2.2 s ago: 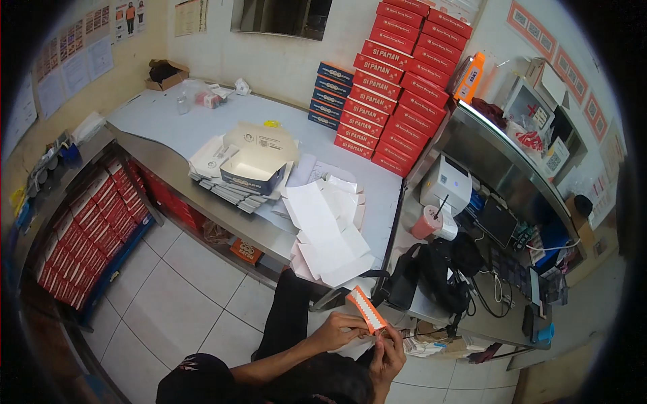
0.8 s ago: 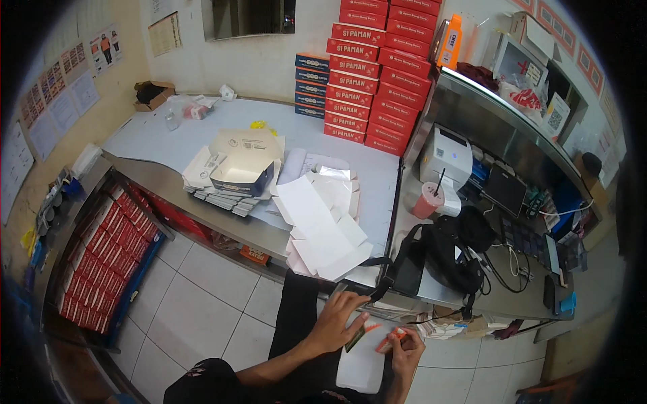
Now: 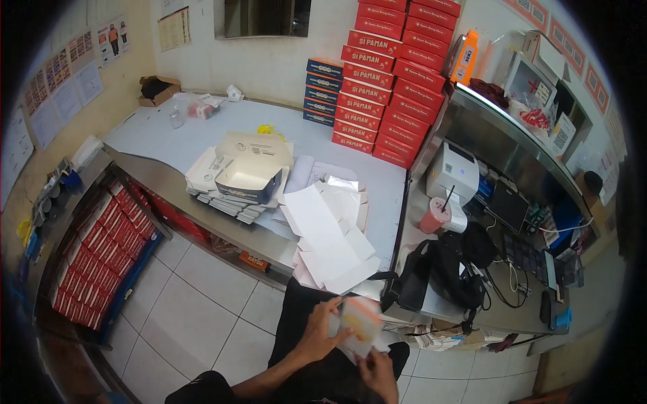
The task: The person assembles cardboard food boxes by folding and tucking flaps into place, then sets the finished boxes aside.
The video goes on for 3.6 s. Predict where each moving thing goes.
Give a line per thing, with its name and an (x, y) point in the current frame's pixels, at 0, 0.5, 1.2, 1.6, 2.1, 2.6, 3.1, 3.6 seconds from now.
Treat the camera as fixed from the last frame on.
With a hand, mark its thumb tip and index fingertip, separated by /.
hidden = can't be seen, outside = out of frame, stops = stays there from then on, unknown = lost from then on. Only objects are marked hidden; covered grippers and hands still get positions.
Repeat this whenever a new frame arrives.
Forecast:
yellow, green and white food box: (358, 325) (363, 348) (410, 209) (409, 202) stops
yellow, green and white food box: (328, 238) (328, 238) (328, 238) (326, 235) (341, 270) (370, 325) (372, 333) (373, 324)
left hand: (349, 322)/(339, 295) (352, 355)/(361, 330) (341, 310)/(336, 280) (348, 288)/(353, 275) (343, 313)/(353, 298) (348, 313)/(352, 298) (354, 322)/(355, 318) (359, 330)/(357, 331)
right hand: (357, 362)/(364, 348) (380, 342)/(380, 338) (422, 216)/(436, 213) (373, 287)/(389, 274) (339, 304)/(353, 275) (377, 325)/(387, 327) (375, 333)/(377, 330) (370, 329)/(375, 326)

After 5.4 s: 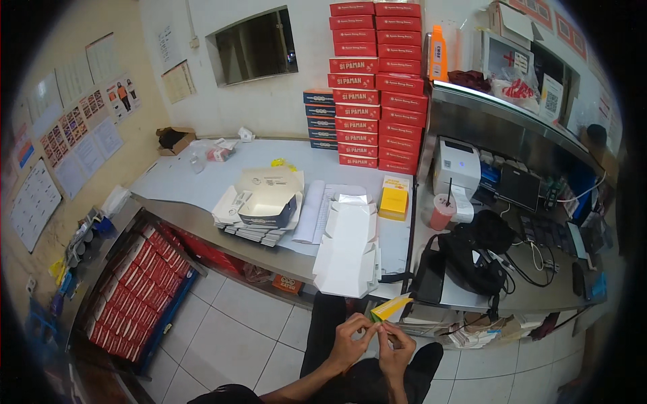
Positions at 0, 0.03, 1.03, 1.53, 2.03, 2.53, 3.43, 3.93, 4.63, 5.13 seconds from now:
yellow, green and white food box: (385, 314) (385, 314) (362, 311) (365, 307) (354, 312) (376, 320) (409, 289) (415, 341) (424, 349) (421, 357)
left hand: (375, 324)/(371, 326) (375, 324)/(371, 326) (386, 326)/(379, 321) (371, 325)/(374, 321) (371, 326)/(371, 318) (396, 346)/(399, 327) (377, 337)/(381, 321) (383, 335)/(385, 329) (384, 332)/(384, 328) (381, 328)/(384, 328)
right hand: (379, 329)/(380, 323) (380, 329)/(381, 323) (393, 333)/(393, 330) (380, 326)/(381, 323) (377, 333)/(377, 328) (421, 338)/(422, 326) (414, 343)/(434, 331) (397, 338)/(406, 329) (399, 351)/(400, 347) (391, 354)/(393, 349)

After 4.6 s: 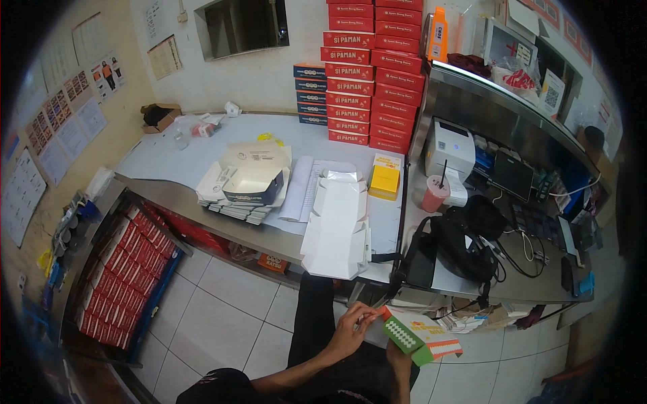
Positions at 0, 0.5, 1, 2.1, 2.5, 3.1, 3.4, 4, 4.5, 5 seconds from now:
yellow, green and white food box: (417, 335) (413, 344) (414, 338) (414, 332) (424, 307) (412, 328) (418, 321) (410, 331) (394, 321) (337, 321)
left hand: (376, 317)/(376, 313) (373, 313)/(375, 313) (376, 314)/(375, 309) (375, 320)/(375, 318) (385, 326)/(380, 327) (384, 318)/(379, 320) (383, 320)/(380, 322) (379, 317)/(375, 316) (377, 316)/(373, 300) (388, 329)/(385, 322)

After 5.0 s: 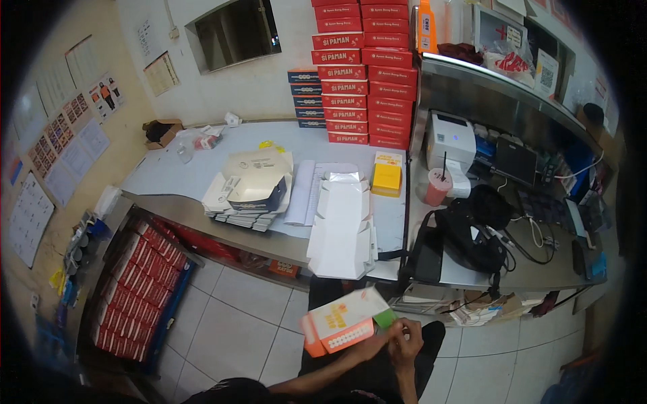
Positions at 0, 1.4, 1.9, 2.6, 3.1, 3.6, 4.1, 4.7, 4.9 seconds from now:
yellow, green and white food box: (346, 321) (354, 302) (372, 314) (407, 320) (400, 304) (392, 309) (383, 313) (360, 307) (360, 313)
left hand: (397, 326)/(394, 319) (385, 322)/(385, 309) (349, 297)/(334, 289) (382, 314)/(381, 310) (384, 318)/(381, 317) (374, 313)/(373, 311) (363, 301)/(360, 294) (369, 303)/(369, 301) (375, 317)/(374, 311)
right hand: (393, 328)/(394, 323) (392, 320)/(394, 314) (399, 325)/(405, 321) (393, 314)/(395, 313) (390, 315)/(392, 313) (381, 318)/(381, 312) (400, 310)/(408, 300) (385, 314)/(386, 308) (382, 310)/(382, 306)

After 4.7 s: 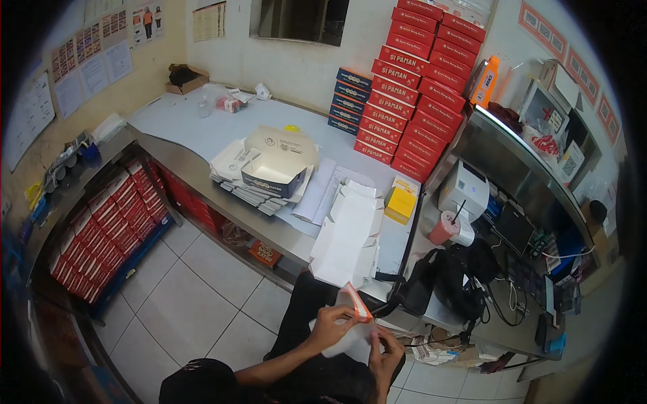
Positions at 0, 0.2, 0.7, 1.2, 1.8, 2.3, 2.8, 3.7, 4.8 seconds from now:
yellow, green and white food box: (351, 319) (351, 326) (351, 324) (359, 361) (359, 361) (383, 301) (369, 250) (383, 236) (404, 199)
yellow, green and white food box blank: (348, 234) (348, 234) (348, 234) (348, 234) (348, 234) (348, 234) (348, 234) (348, 234) (343, 214)
left hand: (362, 318)/(362, 316) (362, 333)/(364, 327) (371, 332)/(372, 324) (355, 323)/(356, 321) (348, 314)/(347, 312) (358, 307)/(355, 276) (369, 249)/(365, 236) (380, 236)/(370, 211) (317, 229)/(330, 229)
right hand: (372, 333)/(375, 327) (373, 328)/(375, 325) (372, 337)/(378, 333) (378, 335)/(380, 338) (362, 330)/(379, 327) (389, 321)/(393, 307) (386, 249)/(388, 244) (385, 237)/(399, 221) (367, 242)/(372, 224)

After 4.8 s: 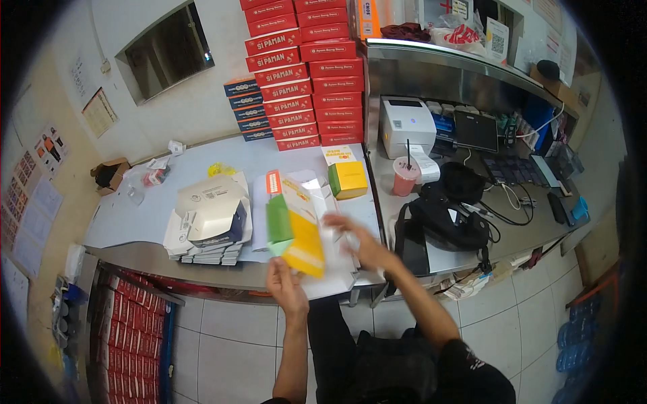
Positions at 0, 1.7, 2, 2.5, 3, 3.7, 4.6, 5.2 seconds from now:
yellow, green and white food box blank: (297, 228) (388, 307) (405, 293) (436, 317) (416, 310) (370, 308) (378, 305) (441, 244)
left hand: (277, 260)/(291, 251) (423, 330)/(422, 323) (427, 332)/(426, 323) (401, 319)/(398, 316) (408, 313)/(388, 302) (375, 320)/(372, 316) (409, 323)/(404, 316) (413, 341)/(381, 315)
right hand: (334, 243)/(330, 222) (430, 315)/(430, 308) (432, 330)/(430, 320) (478, 306)/(506, 293) (454, 303)/(457, 303) (403, 326)/(405, 321) (407, 323)/(406, 318) (478, 316)/(491, 299)

